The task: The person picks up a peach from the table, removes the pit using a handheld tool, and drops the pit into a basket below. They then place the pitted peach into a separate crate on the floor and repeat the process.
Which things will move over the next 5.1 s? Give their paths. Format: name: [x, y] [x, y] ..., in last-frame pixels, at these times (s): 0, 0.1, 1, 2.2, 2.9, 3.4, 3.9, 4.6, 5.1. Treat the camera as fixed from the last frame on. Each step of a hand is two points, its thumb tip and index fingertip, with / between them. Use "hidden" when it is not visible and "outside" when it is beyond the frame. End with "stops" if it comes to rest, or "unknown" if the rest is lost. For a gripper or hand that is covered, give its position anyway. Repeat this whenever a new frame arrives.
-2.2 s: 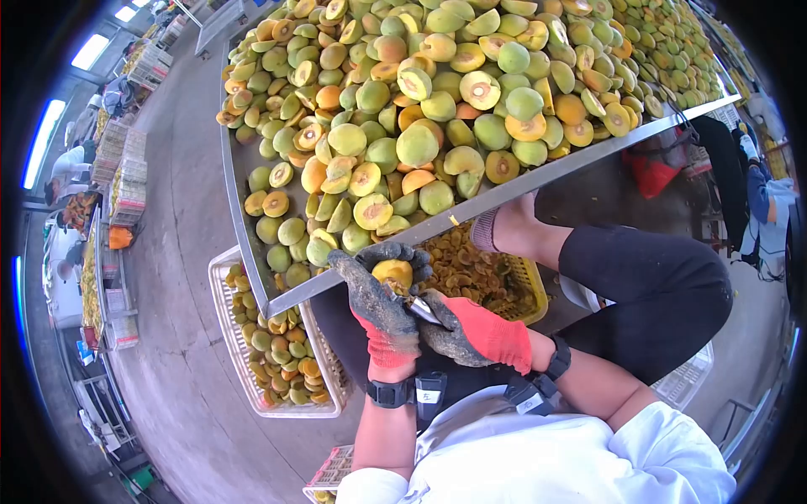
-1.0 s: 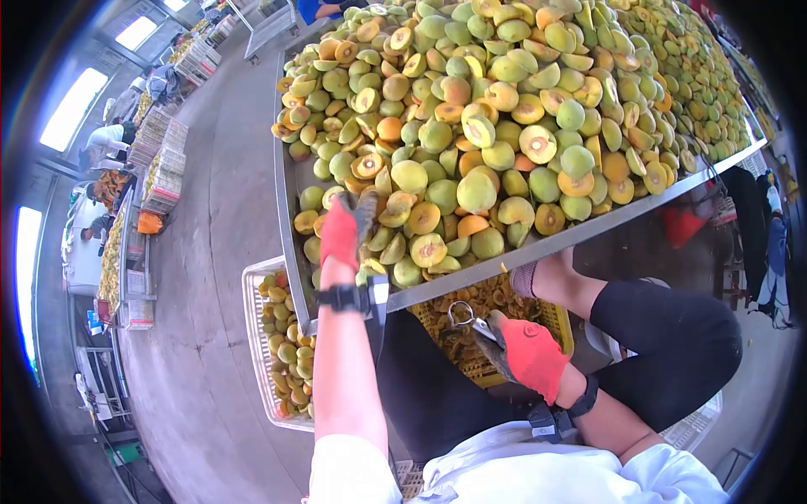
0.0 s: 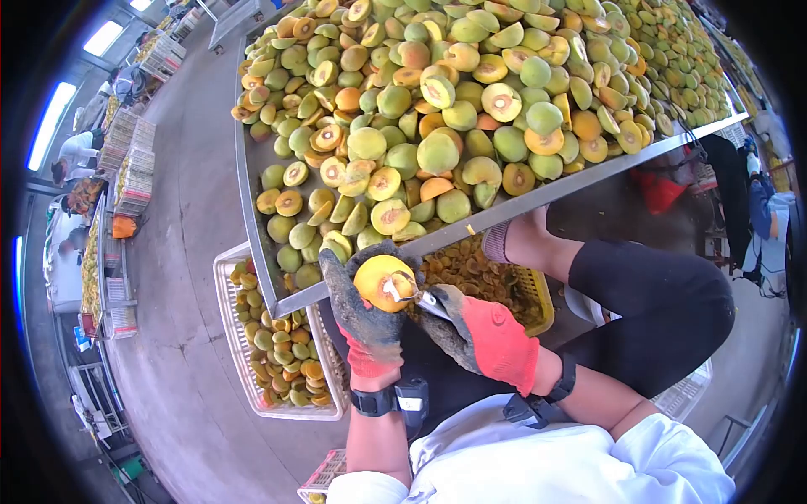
metal loop pitting tool: [425, 300] [426, 302] [444, 288] [427, 318] [425, 326] [421, 333] [426, 326] [440, 290] [470, 244]
large orange peach half: [383, 282] [397, 286] [414, 267] [400, 300] [402, 300] [409, 303] [414, 296] [369, 268] [430, 281]
left hand: [388, 272]/[333, 244] [391, 274]/[345, 245] [388, 249]/[402, 232] [353, 283]/[382, 273] [344, 264]/[410, 275] [360, 270]/[415, 283] [367, 259]/[420, 270] [334, 277]/[356, 256] [423, 298]/[415, 261]
right hand: [438, 331]/[433, 301] [443, 334]/[434, 306] [437, 323]/[441, 323] [440, 347]/[437, 322] [426, 352]/[425, 339] [424, 364]/[421, 361] [432, 356]/[421, 345] [451, 320]/[449, 303] [476, 273]/[460, 276]

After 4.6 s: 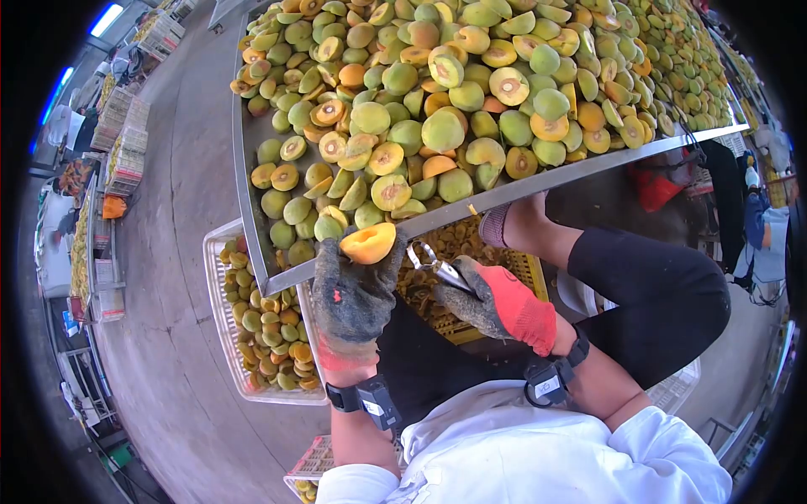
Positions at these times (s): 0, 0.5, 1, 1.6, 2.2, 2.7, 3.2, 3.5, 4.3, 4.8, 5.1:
metal loop pitting tool: [441, 268] [476, 221] [445, 268] [442, 268] [419, 306] [422, 296] [414, 305] [416, 307] [448, 260] [469, 242] [443, 248]
large orange peach half: [368, 243] [430, 258] [398, 280] [409, 304] [387, 313] [392, 307] [380, 320] [385, 316] [267, 340] [278, 340] [278, 340]
pale green peach half: [330, 226] [330, 226] [330, 226] [330, 226] [330, 226] [330, 226] [330, 226] [330, 226] [330, 226] [322, 222] [304, 246]
left hand: [333, 250]/[356, 229] [427, 274]/[418, 236] [414, 296]/[395, 253] [424, 320]/[408, 282] [402, 332]/[378, 291] [405, 323]/[386, 291] [393, 334]/[372, 298] [401, 328]/[379, 293] [269, 339]/[245, 322] [328, 225]/[312, 212] [288, 243]/[302, 223]
right hand: [452, 300]/[450, 282] [482, 251]/[463, 254] [461, 286]/[451, 275] [462, 290]/[464, 280] [434, 324]/[430, 315] [443, 310]/[445, 296] [436, 313]/[427, 310] [435, 329]/[436, 311] [476, 257]/[461, 256] [472, 266]/[458, 258] [450, 275]/[446, 267]

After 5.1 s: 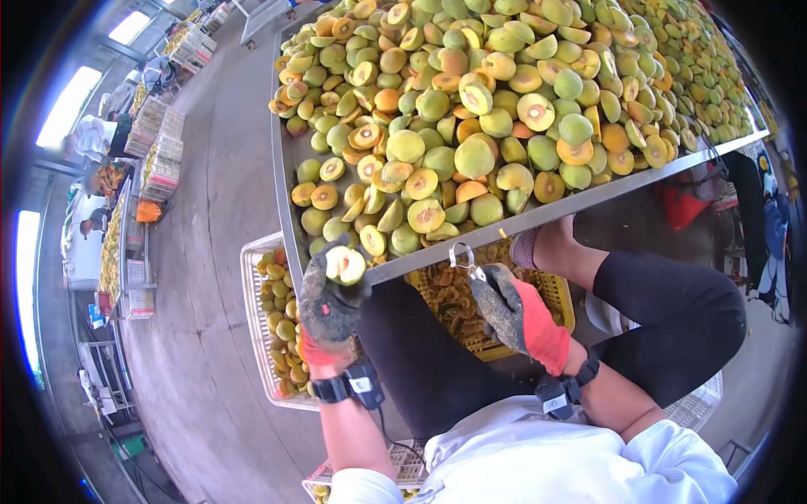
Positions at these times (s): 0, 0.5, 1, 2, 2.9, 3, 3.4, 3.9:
metal loop pitting tool: [473, 270] [462, 307] [456, 319] [457, 322] [457, 325] [457, 327] [455, 330] [453, 334]
pale green peach half: [344, 265] [431, 290] [436, 294] [441, 293] [443, 298] [442, 299] [440, 303] [444, 307]
left hand: [329, 261]/[342, 243] [424, 276]/[391, 248] [394, 299]/[439, 274] [403, 262]/[450, 274] [411, 257]/[453, 285] [413, 255]/[453, 289] [413, 269]/[448, 287] [429, 269]/[459, 301]
right hand: [479, 295]/[475, 288] [464, 334]/[466, 313] [465, 335]/[450, 338] [457, 353]/[452, 328] [454, 355]/[450, 344] [454, 353]/[453, 344] [456, 363]/[449, 353] [456, 366]/[448, 359]

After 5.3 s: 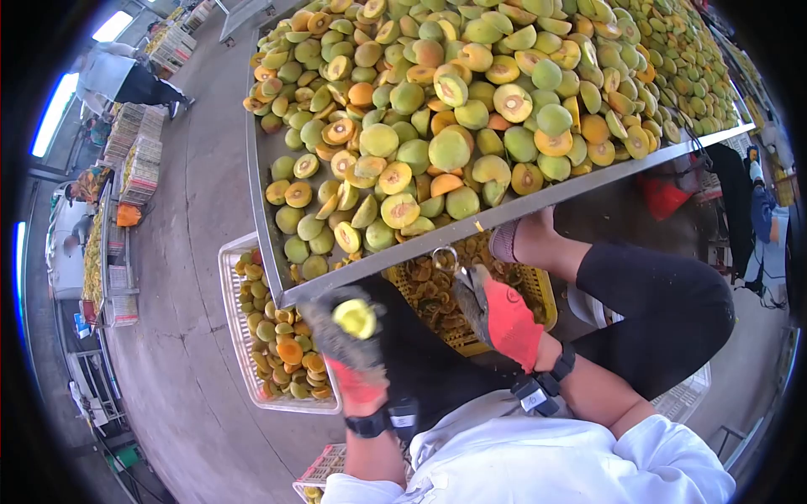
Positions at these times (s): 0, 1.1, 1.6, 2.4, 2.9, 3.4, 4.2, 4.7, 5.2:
metal loop pitting tool: [460, 273] [445, 278] [440, 298] [435, 326] [437, 308] [454, 291] [439, 294] [445, 281] [450, 272]
small yellow peach half: hidden [334, 251] [415, 276] [417, 296] [407, 264] [293, 290] hidden hidden hidden
yellow-green peach half: [298, 194] [298, 194] [298, 194] [298, 194] [298, 194] [298, 194] [300, 198] [317, 230] [406, 262]
left hand: [315, 306]/[354, 294] [333, 233]/[337, 221] [358, 258]/[425, 256] [359, 296]/[429, 277] [343, 251]/[422, 245] [259, 294]/[288, 266] [303, 207]/[293, 191] [302, 217]/[313, 218] [378, 246]/[391, 229]
right hand: [485, 273]/[461, 277] [450, 303]/[452, 274] [445, 327]/[439, 303] [437, 352]/[426, 341] [445, 346]/[434, 341] [460, 315]/[458, 303] [458, 286]/[445, 275] [453, 307]/[455, 286] [459, 309]/[457, 282]

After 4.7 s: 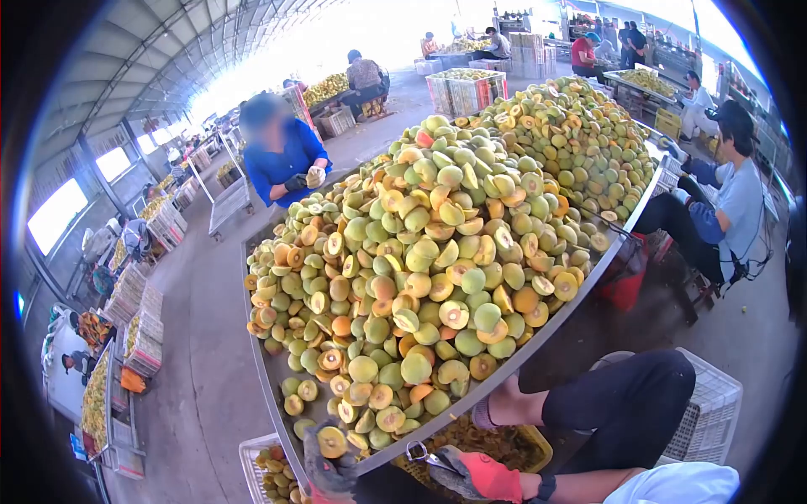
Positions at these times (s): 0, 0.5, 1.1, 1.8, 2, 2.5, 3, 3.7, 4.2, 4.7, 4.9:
metal loop pitting tool: [432, 460] [434, 454] [436, 468] [431, 482] [432, 482] [431, 485] [430, 487] [432, 487] [431, 490] [421, 458] [440, 441]
yellow-green peach half: [332, 441] [400, 454] [412, 461] [410, 467] [413, 467] [414, 470] [411, 472] [415, 472] [416, 476] [400, 465] [427, 461]
left hand: [319, 433]/[327, 432] [377, 447]/[385, 434] [375, 456]/[410, 445] [366, 451]/[414, 456] [366, 451]/[417, 455] [376, 447]/[422, 460] [366, 457]/[416, 459] [368, 451]/[419, 457] [365, 466]/[415, 462] [379, 459]/[378, 443] [415, 462]/[413, 443]
right hand: [442, 475]/[441, 461] [447, 475]/[441, 458] [447, 483]/[441, 470] [442, 498]/[434, 482] [441, 502]/[433, 483] [442, 503]/[430, 483] outside/[428, 487] [439, 487]/[430, 500] [442, 503]/outside [447, 475]/[429, 478] [449, 452]/[439, 456]

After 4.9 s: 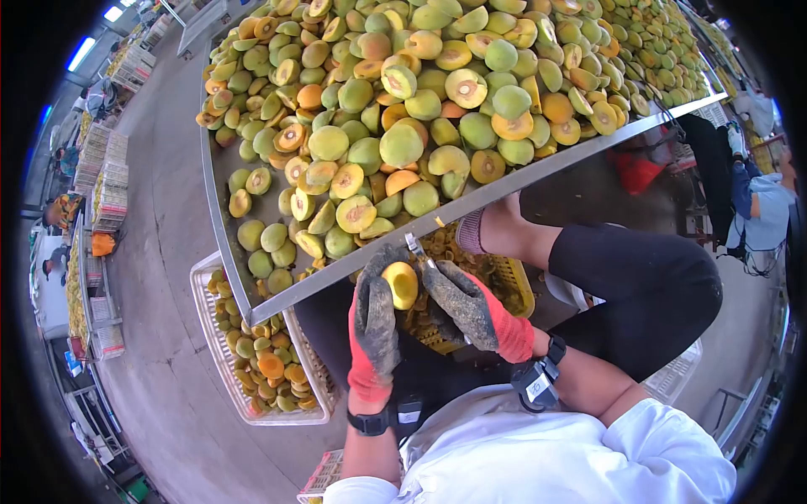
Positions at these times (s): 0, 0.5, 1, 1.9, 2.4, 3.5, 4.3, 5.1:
metal loop pitting tool: [422, 257] [412, 292] [422, 283] [419, 285] [399, 302] [402, 331] [399, 329] [435, 256]
yellow-green peach half: [400, 285] [366, 294] [373, 313] hidden hidden hidden hidden hidden
green-skinned peach half: [274, 237] [274, 237] [274, 237] [260, 234] [349, 283] [382, 300] [375, 292] [389, 294]
left hand: [384, 285]/[383, 255] [366, 295]/[363, 276] [390, 310]/[365, 294] [270, 237]/[259, 220] [300, 271]/[353, 253] [328, 277]/[392, 281] [329, 271]/[380, 267] [400, 299]/[398, 275]
right hand: [433, 276]/[417, 280] [426, 320]/[415, 298] [436, 297]/[431, 289] [424, 306]/[421, 291] [412, 336]/[402, 311] [405, 361]/[400, 353] [410, 358]/[400, 358] [433, 270]/[429, 277]

